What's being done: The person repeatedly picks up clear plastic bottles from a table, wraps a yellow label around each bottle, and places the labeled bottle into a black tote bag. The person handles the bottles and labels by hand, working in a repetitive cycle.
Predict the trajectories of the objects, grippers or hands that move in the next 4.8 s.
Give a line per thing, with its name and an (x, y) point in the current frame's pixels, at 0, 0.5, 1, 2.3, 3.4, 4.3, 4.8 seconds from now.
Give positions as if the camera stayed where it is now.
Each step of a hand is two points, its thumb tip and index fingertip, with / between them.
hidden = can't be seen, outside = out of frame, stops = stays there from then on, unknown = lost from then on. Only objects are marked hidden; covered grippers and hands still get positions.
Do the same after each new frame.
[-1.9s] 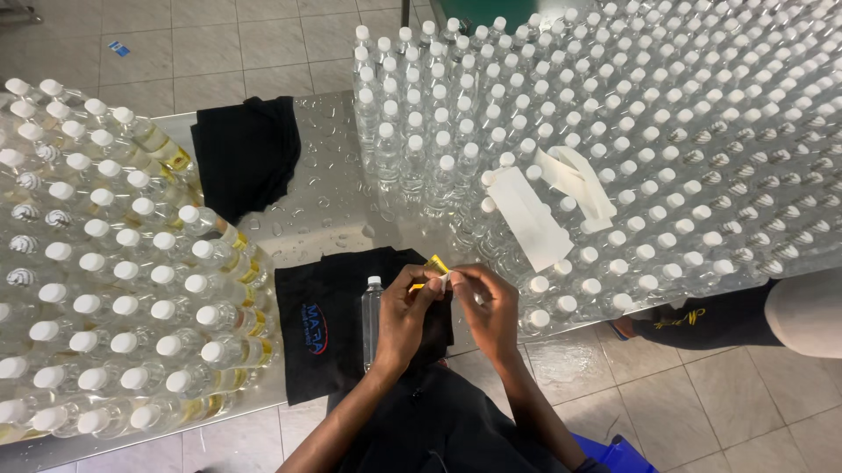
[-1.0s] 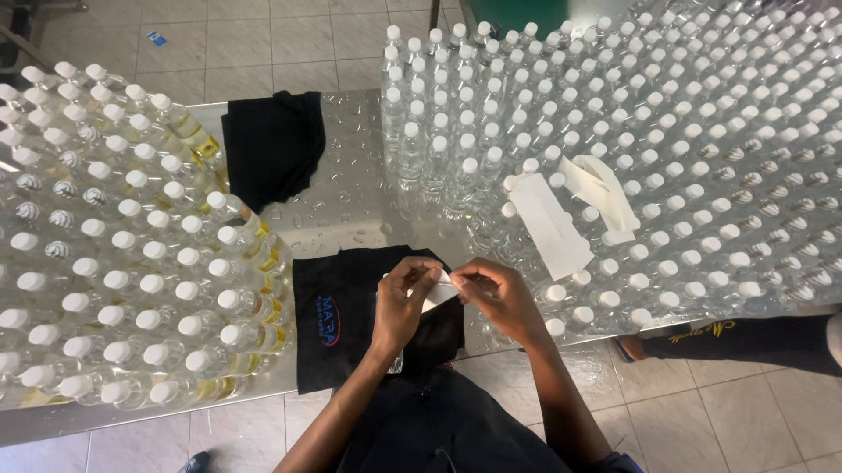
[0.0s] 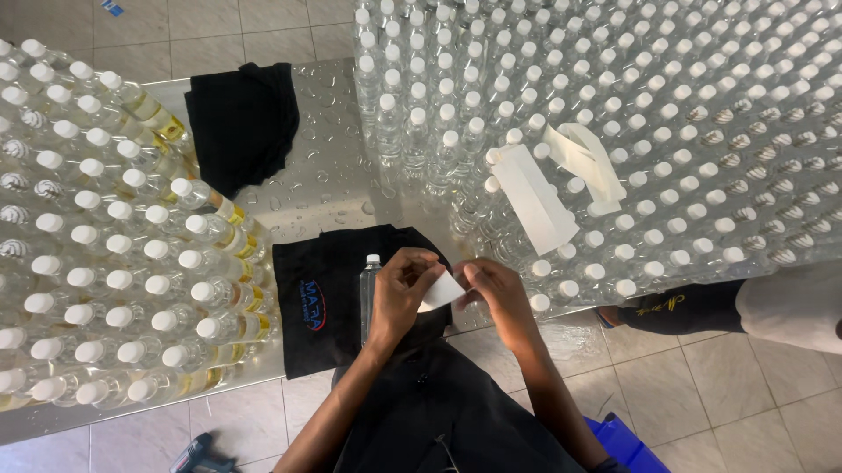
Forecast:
yellow label: (441, 292) (430, 309) (423, 311) (428, 272) (400, 358) (384, 303) (359, 333)
left hand: (440, 269)/(434, 258) (435, 265)/(426, 250) (434, 267)/(424, 247) (417, 301)/(425, 260) (399, 299)/(411, 305) (396, 298)/(385, 279) (357, 277)/(368, 279)
right hand: (467, 265)/(456, 274) (451, 294)/(449, 290) (452, 287)/(447, 286) (449, 275)/(443, 272) (407, 310)/(394, 295) (397, 295)/(391, 282) (384, 306)/(375, 269)

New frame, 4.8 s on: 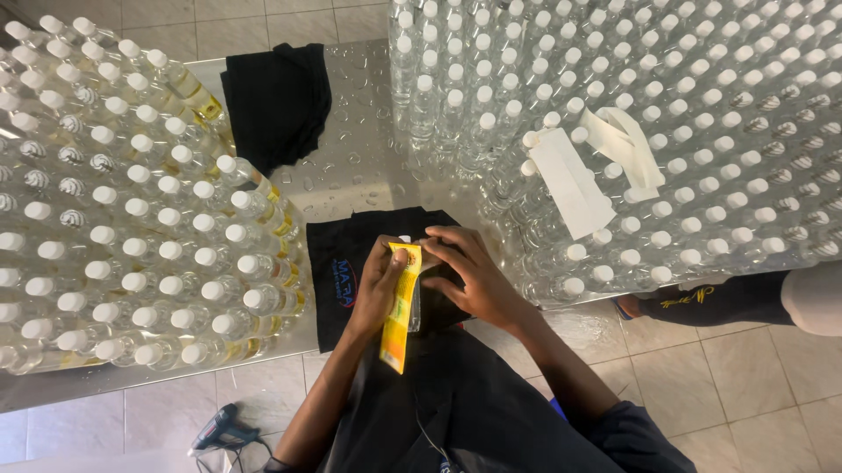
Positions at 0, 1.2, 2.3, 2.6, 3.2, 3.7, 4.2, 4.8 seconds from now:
clear plastic bottle with white cap: (413, 296) (413, 296) (413, 296) (413, 296) (413, 296) (413, 296) (402, 279) (386, 261)
yellow label: (400, 305) (359, 253) (405, 308) (408, 308) (408, 310) (403, 309) (400, 300) (375, 288)
left hand: (398, 251)/(407, 254) (336, 256)/(327, 256) (373, 305)/(370, 314) (375, 307)/(371, 316) (377, 308)/(372, 316) (383, 307)/(378, 315) (384, 300)/(379, 309) (392, 314)/(363, 286)
right hand: (425, 279)/(419, 243) (477, 254)/(474, 265) (432, 303)/(433, 309) (434, 300)/(433, 309) (434, 302)/(435, 311) (426, 303)/(434, 304) (394, 292)/(410, 283) (379, 297)/(380, 268)

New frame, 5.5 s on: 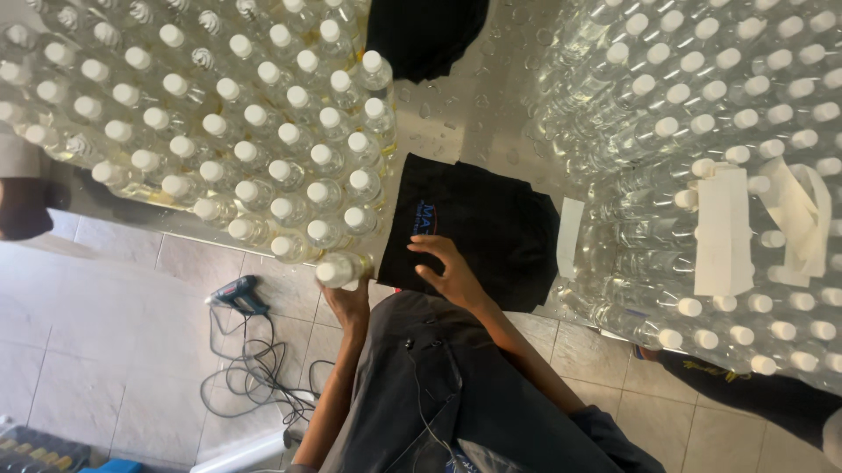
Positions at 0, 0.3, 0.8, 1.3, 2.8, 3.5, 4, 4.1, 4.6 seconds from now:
clear plastic bottle with white cap: (342, 268) (349, 254) (356, 237) (353, 196) hidden hidden hidden hidden hidden
white backing paper strip: (570, 236) (570, 236) (570, 236) (570, 236) (570, 236) (565, 239) (574, 232) (573, 233) outside
left hand: (371, 270)/(333, 259) (379, 254)/(328, 253) (377, 248)/(349, 247) (375, 221)/(362, 210) (423, 237)/(406, 209) (481, 274)/(475, 240) (513, 262)/(505, 235) (522, 258)/(517, 233) (528, 242)/(525, 220)
right hand: (414, 268)/(408, 247) (469, 262)/(461, 248) (373, 238)/(397, 173) (364, 199)/(414, 120) (571, 241)/(579, 219) (561, 278)/(565, 245) (545, 275)/(558, 245) (549, 282)/(553, 250) outside

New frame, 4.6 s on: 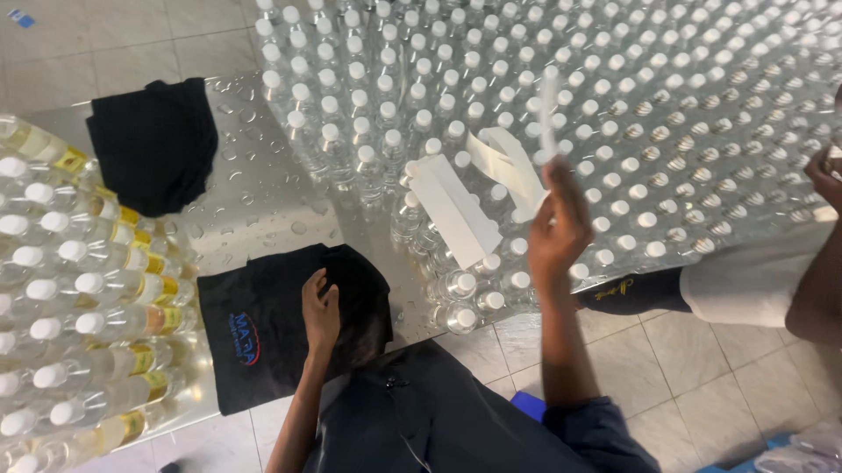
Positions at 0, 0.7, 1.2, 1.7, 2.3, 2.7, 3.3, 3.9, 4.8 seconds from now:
white backing paper strip: (549, 118) (524, 146) stops
clear plastic bottle with white cap: hidden (312, 147) (294, 275) (295, 323) (300, 318) (275, 328) stops
yellow label: hidden hidden hidden hidden (451, 206) (346, 295) (284, 319) (292, 327) (310, 329)
left hand: (333, 289)/(322, 272) (303, 352)/(284, 328) (244, 368)/(247, 355) (290, 350)/(281, 327) (312, 331)/(293, 304) (304, 287)/(304, 264) (234, 307)/(236, 285) (252, 316)/(248, 293) (224, 328)/(258, 327)
right hand: (555, 184)/(545, 165) (287, 121)/(301, 110) (278, 232)/(304, 223) (305, 266)/(314, 250) (456, 228)/(469, 201) (356, 313)/(362, 257) outside (330, 325)/(332, 294) (304, 312)/(306, 280)

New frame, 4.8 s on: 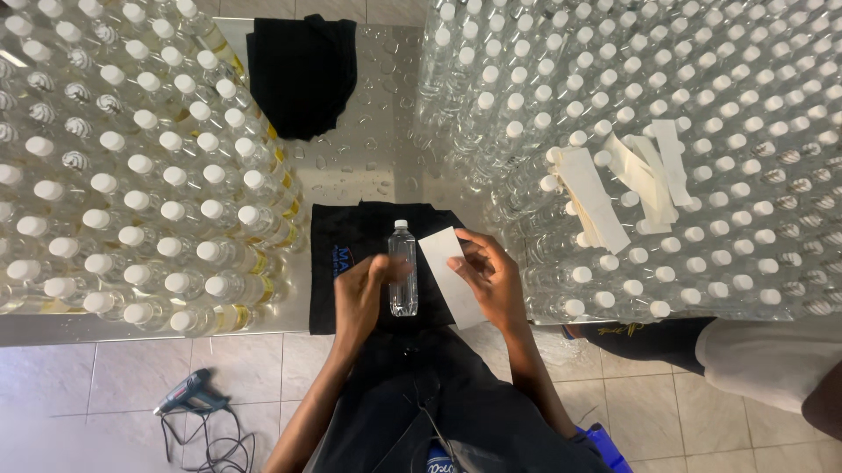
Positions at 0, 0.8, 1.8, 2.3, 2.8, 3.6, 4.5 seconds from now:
yellow label: (453, 276) (435, 250) (439, 262) (440, 260) (460, 307) (451, 275) (434, 275)
left hand: (383, 253)/(404, 261) (424, 251)/(425, 249) (432, 259)/(429, 255) (440, 259)/(435, 252) (450, 267)/(441, 259) (449, 268)/(439, 256) (426, 242)/(417, 230)
right hand: (451, 259)/(459, 230) (424, 262)/(430, 240) (434, 269)/(435, 256) (445, 263)/(444, 253) (456, 265)/(454, 262) (461, 255)/(453, 257) (475, 254)/(476, 237)

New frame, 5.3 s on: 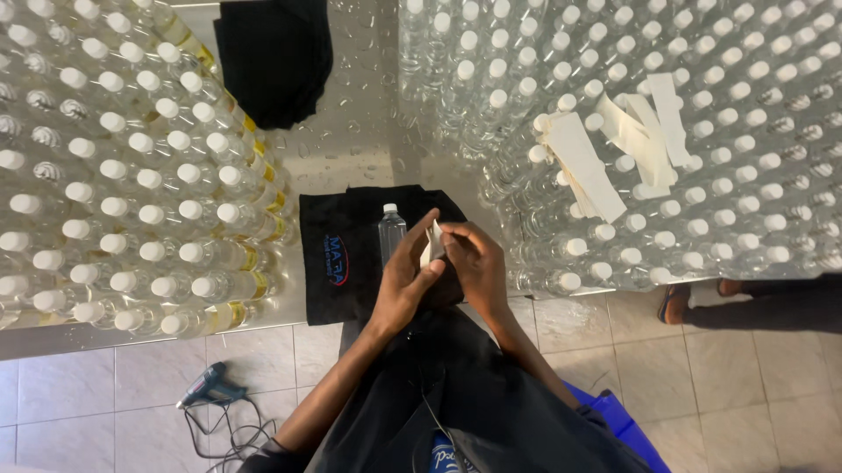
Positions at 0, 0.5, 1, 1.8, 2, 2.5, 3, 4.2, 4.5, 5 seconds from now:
yellow label: (433, 246) (439, 261) (435, 265) (436, 261) (437, 260) (436, 259) (433, 232) (465, 206) (471, 226) (475, 219)
left hand: (445, 263)/(433, 214) (435, 243)/(447, 231) (423, 233)/(439, 232) (431, 245)/(434, 236) (433, 243)/(435, 237) (413, 233)/(419, 232) (396, 220)/(401, 221) (439, 234)/(409, 195) (411, 236)/(407, 220) (455, 252)/(454, 242)
right hand: (446, 239)/(441, 225) (442, 249)/(435, 242) (438, 251)/(432, 242) (441, 245)/(436, 238) (441, 246)/(434, 239) (446, 244)/(443, 236) (449, 230)/(444, 216) (470, 227)/(452, 220) (481, 235)/(475, 220) (463, 245)/(461, 239)

